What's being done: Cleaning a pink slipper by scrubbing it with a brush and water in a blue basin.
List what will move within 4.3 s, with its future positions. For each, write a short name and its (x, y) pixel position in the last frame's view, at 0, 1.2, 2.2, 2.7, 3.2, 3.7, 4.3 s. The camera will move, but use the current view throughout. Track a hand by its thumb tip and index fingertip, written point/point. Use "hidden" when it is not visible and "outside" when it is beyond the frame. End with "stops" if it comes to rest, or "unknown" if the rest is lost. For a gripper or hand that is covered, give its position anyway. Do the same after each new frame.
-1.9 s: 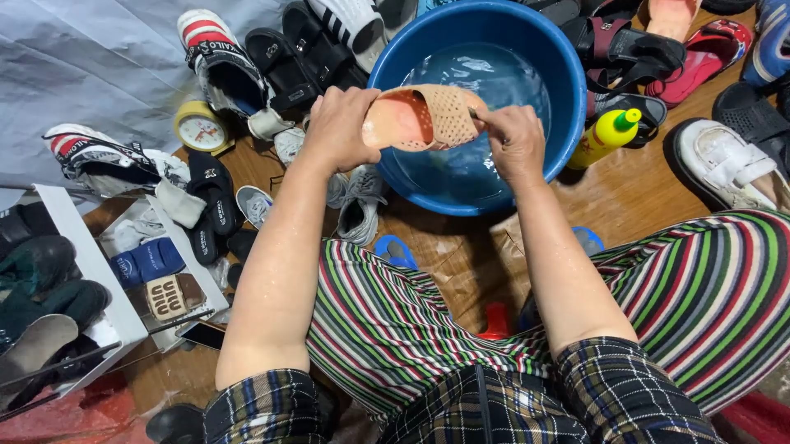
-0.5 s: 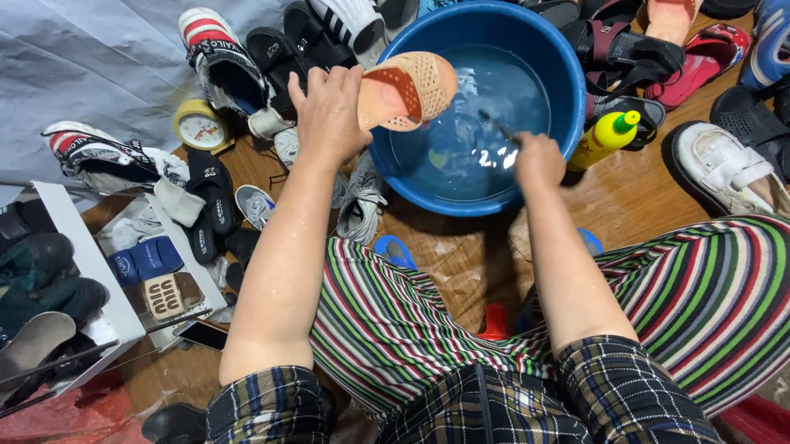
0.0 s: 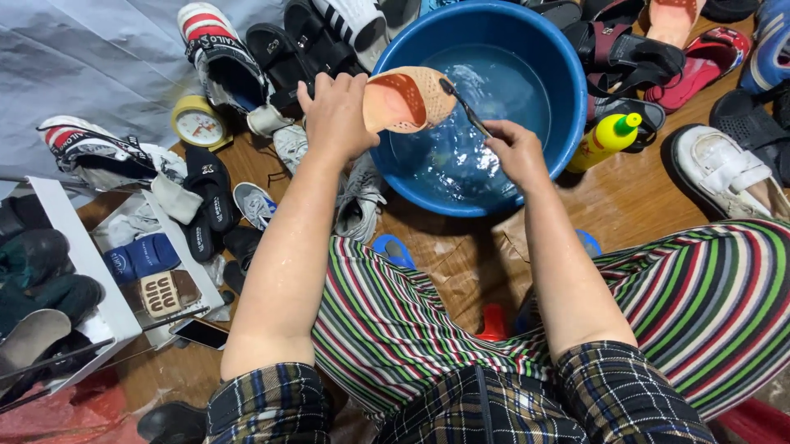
pink perforated slipper: (402, 101) (427, 100) (433, 94) (427, 92) (422, 76) (406, 69) (409, 73)
dark toothbrush: (470, 112) (458, 95) (488, 91) (483, 96) (463, 94) (457, 98) (477, 99)
left hand: (374, 138)/(364, 78) (380, 123)/(394, 67) (387, 129)/(396, 65) (386, 128)/(385, 70) (391, 127)/(374, 67) (386, 120)/(355, 66) (400, 119)/(359, 84)
right hand: (486, 141)/(481, 124) (480, 131)/(472, 113) (507, 125)/(497, 109) (501, 132)/(492, 116) (484, 134)/(475, 119) (476, 133)/(469, 116) (491, 132)/(484, 114)

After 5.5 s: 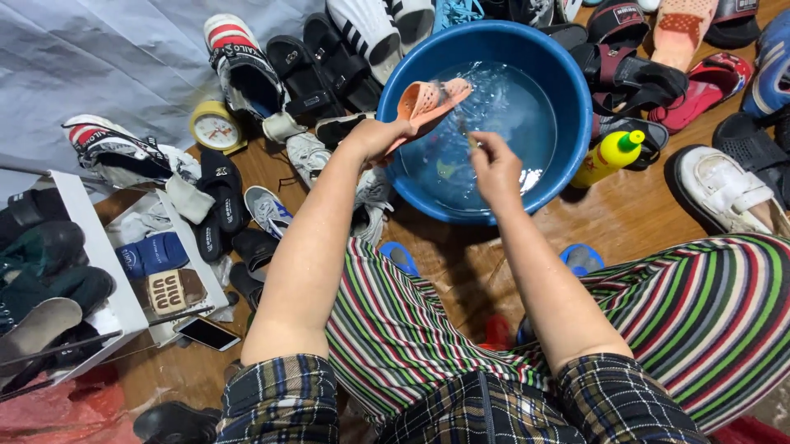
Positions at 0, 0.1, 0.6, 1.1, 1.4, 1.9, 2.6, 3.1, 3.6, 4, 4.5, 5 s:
pink perforated slipper: (423, 109) (427, 108) (434, 106) (425, 98) (426, 102) (432, 105) (438, 110) (426, 143) (435, 127) (439, 119) (443, 136) (433, 135)
dark toothbrush: (463, 125) (487, 118) (490, 113) (467, 110) (472, 114) (473, 116) (491, 119) (492, 179) (475, 128) (479, 105) (492, 102) (460, 105)
left hand: (415, 136)/(400, 145) (414, 138)/(400, 148) (419, 134)/(406, 151) (416, 135)/(383, 115) (417, 136)/(387, 106) (417, 137)/(390, 90) (414, 141)/(404, 86) (399, 165)/(405, 114) (397, 149)/(412, 96) (397, 135)/(417, 84) (402, 164)/(411, 103) (397, 169)/(395, 107)
right hand: (477, 151)/(473, 135) (499, 147)/(495, 132) (503, 146)/(500, 130) (486, 145)/(482, 127) (489, 147)/(484, 132) (491, 147)/(484, 134) (503, 143)/(499, 128) (499, 183)/(498, 190) (490, 151)/(484, 138) (504, 125)/(495, 112) (527, 110)/(516, 100) (490, 115)/(482, 105)

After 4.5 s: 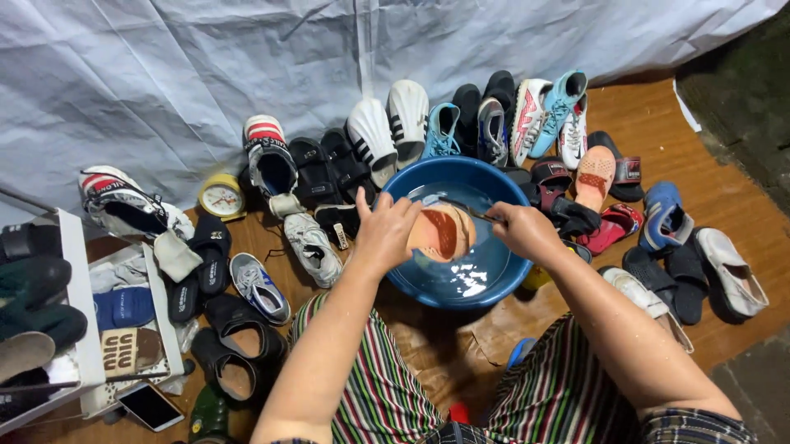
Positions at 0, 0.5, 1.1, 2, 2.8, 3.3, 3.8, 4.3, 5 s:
pink perforated slipper: (438, 232) (428, 230) (421, 217) (414, 211) (413, 205) (421, 206) (414, 223) (420, 210) (426, 213)
dark toothbrush: (473, 213) (450, 212) (458, 208) (442, 206) (450, 206) (461, 207) (474, 271) (457, 211) (465, 211)
left hand: (404, 248)/(418, 206) (396, 252)/(401, 206) (402, 241)/(390, 200) (406, 237)/(383, 199) (415, 225)/(381, 199) (415, 227)/(387, 198) (401, 238)/(387, 218) (409, 230)/(391, 199) (407, 236)/(400, 195)
right hand: (497, 222)/(489, 215) (471, 222)/(465, 215) (469, 216)/(463, 211) (458, 220)/(455, 212) (463, 221)/(460, 212) (476, 219)/(474, 213) (490, 273)/(486, 274) (473, 223)/(466, 216) (478, 220)/(470, 212)

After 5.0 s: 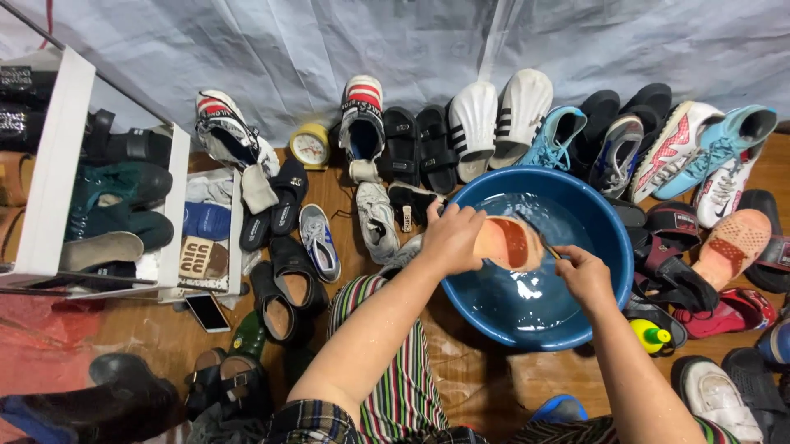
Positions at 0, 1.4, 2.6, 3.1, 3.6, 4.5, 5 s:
pink perforated slipper: (505, 243) (509, 232) (507, 214) (513, 219) (549, 251) (561, 249) (553, 248)
dark toothbrush: (549, 248) (553, 238) (569, 238) (580, 223) (580, 225) (553, 224) (546, 223)
left hand: (475, 259)/(482, 213) (480, 255)/(476, 205) (490, 242)/(461, 199) (496, 250)/(462, 211) (506, 274)/(521, 231) (425, 234)/(487, 252) (420, 305)/(423, 290)
right hand: (562, 263)/(555, 250) (566, 262)/(562, 243) (578, 268)/(578, 249) (581, 256)/(588, 239) (561, 255)/(594, 242) (547, 272)/(583, 246) (538, 268)/(577, 240)

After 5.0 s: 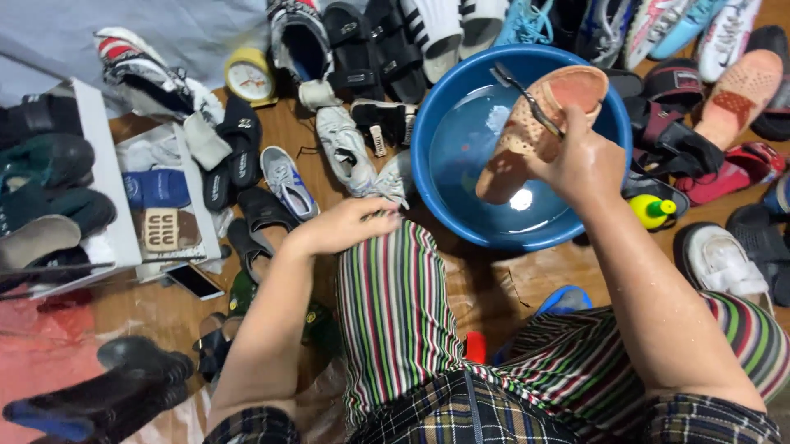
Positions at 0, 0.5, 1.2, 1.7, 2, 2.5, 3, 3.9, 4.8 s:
pink perforated slipper: (539, 130) (541, 109) (521, 134) (531, 102) (521, 109) (470, 113) (439, 104) (449, 100) (441, 90)
dark toothbrush: (528, 100) (520, 97) (527, 102) (619, 108) (601, 103) (579, 97) (514, 191) (528, 137) (498, 136)
left hand: (394, 224)/(398, 208) (497, 160)/(519, 116) (511, 126)/(505, 111) (510, 100)/(501, 98) (481, 109)/(497, 65) (462, 104)/(439, 99) (440, 91)/(410, 93) (429, 87)/(418, 85) (413, 79)/(399, 81)
right hand: (525, 158)/(566, 112) (515, 160)/(557, 98) (509, 177)/(545, 102) (580, 117)/(548, 121) (557, 120)/(564, 117) (560, 115)/(568, 102) (525, 204)/(521, 204) (530, 169)/(533, 145) (507, 169)/(507, 150)

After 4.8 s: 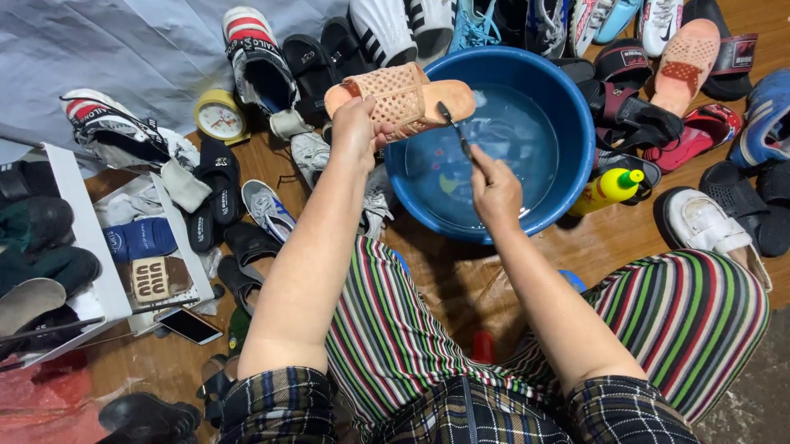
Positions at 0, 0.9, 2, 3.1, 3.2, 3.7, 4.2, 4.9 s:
pink perforated slipper: (399, 102) (427, 104) (423, 92) (415, 92) (417, 93) (416, 97) (415, 100) (413, 91)
dark toothbrush: (460, 137) (485, 144) (474, 142) (473, 120) (487, 122) (488, 168) (457, 115) (476, 117)
left hand: (370, 96)/(359, 100) (388, 107)/(380, 109) (407, 88)/(398, 96) (415, 92)/(401, 110) (415, 91)/(402, 112) (412, 116)/(402, 119) (413, 117)/(405, 121) (413, 98)/(396, 108)
right hand: (474, 166)/(471, 148) (476, 168)/(484, 154) (467, 166)/(470, 158) (479, 157)/(478, 141) (491, 155)/(491, 141) (495, 180)/(489, 177) (477, 151)/(469, 131) (492, 153)/(486, 138)

